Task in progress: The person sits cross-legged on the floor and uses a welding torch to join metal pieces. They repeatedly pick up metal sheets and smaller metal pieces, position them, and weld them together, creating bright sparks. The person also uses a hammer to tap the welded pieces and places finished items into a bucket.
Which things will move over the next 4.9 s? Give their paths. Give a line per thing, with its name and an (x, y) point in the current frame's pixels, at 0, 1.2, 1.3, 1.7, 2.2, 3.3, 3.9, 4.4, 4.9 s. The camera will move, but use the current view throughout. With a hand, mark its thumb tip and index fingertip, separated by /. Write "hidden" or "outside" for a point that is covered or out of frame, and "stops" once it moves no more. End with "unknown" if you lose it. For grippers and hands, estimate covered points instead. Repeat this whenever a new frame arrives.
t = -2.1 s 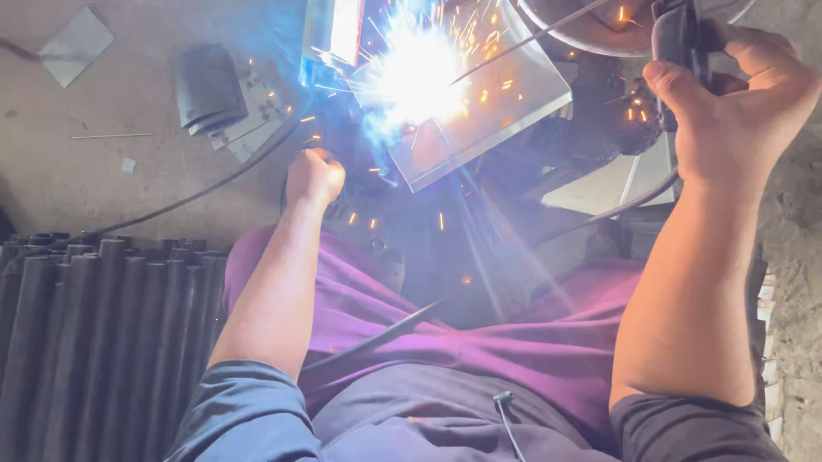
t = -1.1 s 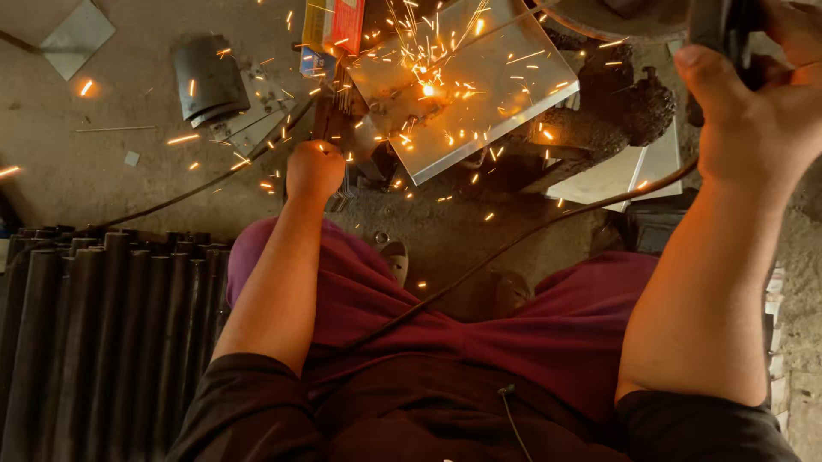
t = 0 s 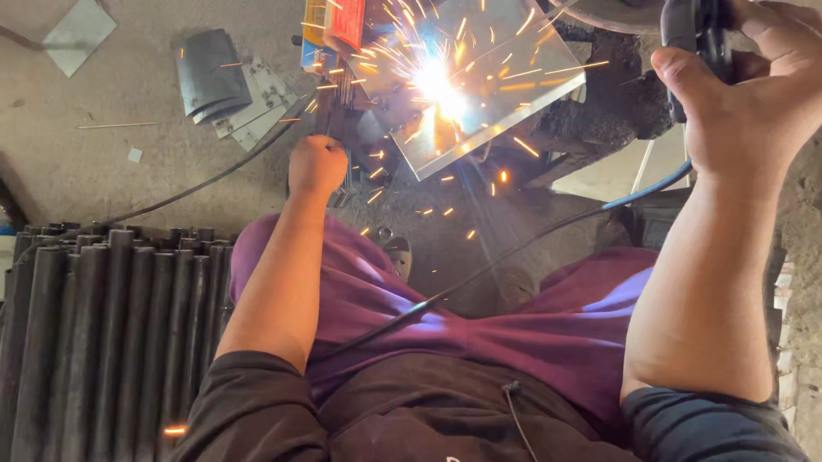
welding electrode holder: (696, 49) (764, 341) (743, 342) hidden hidden hidden hidden hidden hidden
metal plate with welded bracket: (465, 80) (495, 76) (496, 72) (507, 82) (717, 160) outside outside (752, 197) hidden
left hand: (334, 149)/(339, 146) (389, 147)/(386, 167) (384, 135)/(384, 152) (402, 120)/(411, 135) (651, 62)/(648, 92) outside/(754, 7) (656, 33)/(638, 82) (402, 136)/(407, 143) (303, 132)/(311, 133)
right hand: (669, 73)/(702, 16) (766, 325)/(734, 322) (744, 328)/(716, 331) (707, 304)/(700, 314) (774, 214)/(704, 225) (791, 221)/(700, 201) outside (821, 200)/(788, 208) (622, 236)/(613, 249)

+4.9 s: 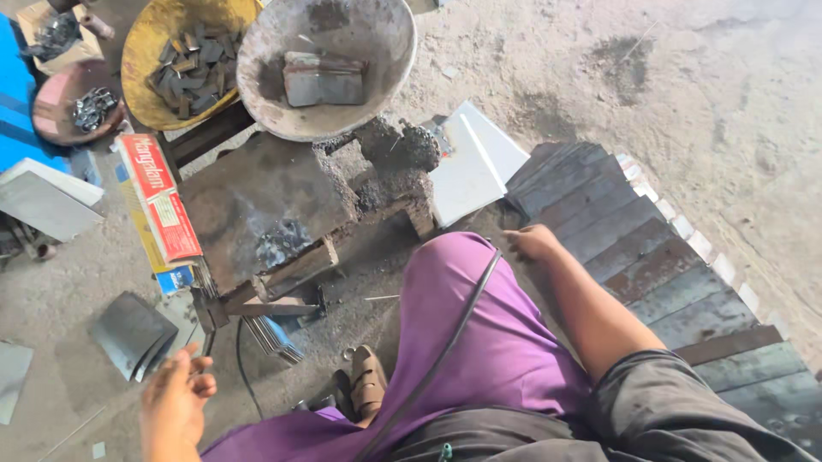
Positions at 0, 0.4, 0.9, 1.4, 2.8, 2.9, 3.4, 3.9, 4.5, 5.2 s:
flanged grey metal sheet: hidden hidden (237, 390) (261, 373) (245, 371) (246, 370) (242, 371) (254, 363) (122, 413) (202, 229)
left hand: (182, 356)/(195, 350) (126, 398)/(140, 393) (228, 417)/(240, 421) (290, 381)/(281, 385) (291, 395)/(253, 368) (289, 390)/(251, 365) (291, 393)/(252, 363) (266, 378)/(269, 378) outside (174, 310)/(180, 301)
right hand: (506, 232)/(511, 245) (574, 174)/(570, 168) (446, 200)/(458, 208) (482, 220)/(486, 217) (411, 255)/(412, 243) (405, 258)/(406, 245) (415, 243)/(416, 231) (414, 244)/(416, 230) (427, 235)/(436, 233) (418, 251)/(419, 245)

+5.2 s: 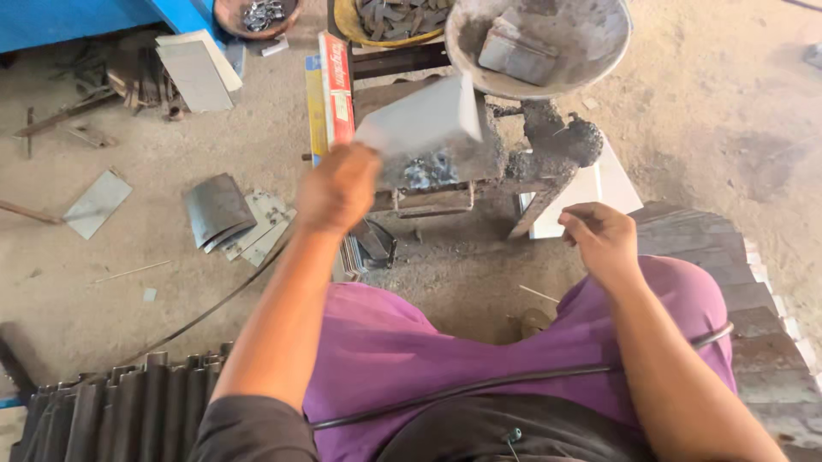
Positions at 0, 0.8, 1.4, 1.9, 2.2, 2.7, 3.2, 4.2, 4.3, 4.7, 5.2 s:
flanged grey metal sheet: (421, 118) (425, 127) (423, 128) (416, 122) (412, 117) (408, 118) (404, 119) stops
stack of bent metal brackets: (518, 53) (518, 53) (518, 53) (522, 76) (531, 88) (522, 96) (520, 96) (513, 92) (520, 98) (522, 123) (495, 92)
left hand: (365, 171)/(375, 165) (417, 192)/(421, 176) (415, 196)/(418, 179) (421, 189)/(415, 174) (421, 188)/(416, 170) (421, 188)/(418, 166) (421, 189)/(416, 167) (420, 187)/(416, 166) (420, 187)/(416, 165) (420, 188)/(415, 168) (411, 189)/(414, 160)
right hand: (567, 219)/(565, 216) (553, 213)/(551, 209) (538, 108)/(538, 107) (526, 64)/(548, 41) (517, 83)/(555, 41) (516, 79)/(525, 67) (501, 86)/(536, 49) (500, 78)/(519, 67) (508, 83)/(521, 71) (501, 89)/(510, 76) (497, 101)/(510, 67)

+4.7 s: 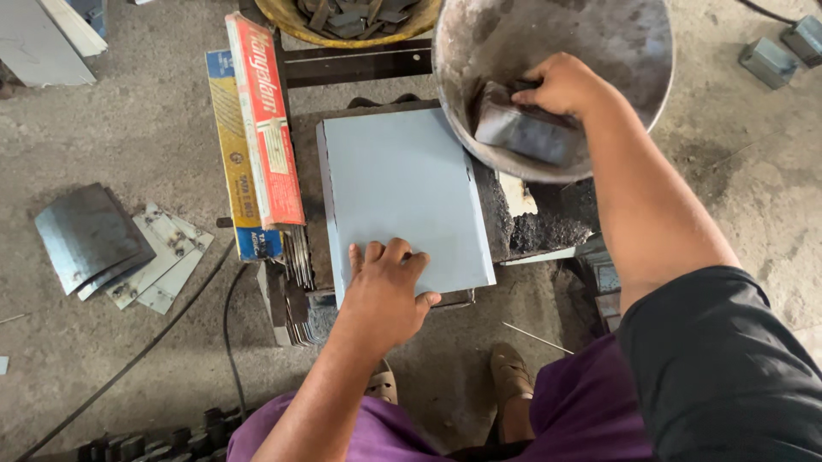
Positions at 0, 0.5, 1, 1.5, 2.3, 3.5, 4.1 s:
flanged grey metal sheet: (405, 201) (405, 195) (407, 194) (415, 200) (443, 224) stops
bent metal bracket: hidden (520, 111) (532, 108) (579, 169) (525, 325) (443, 253) (440, 259)
stack of bent metal brackets: (524, 126) (502, 94) (534, 85) (534, 85) (534, 85) (534, 85) hidden
left hand: (436, 299)/(424, 261) (424, 299)/(425, 256) (421, 292)/(418, 264) (442, 297)/(424, 268) (506, 355)/(511, 346) (438, 278)/(423, 267) (438, 285)/(418, 268)
right hand: (516, 100)/(526, 77) (520, 132)/(539, 80) (543, 139)/(543, 89) (571, 214)/(590, 144) (602, 374)/(630, 328) (609, 361)/(613, 329) (579, 316)/(566, 297)

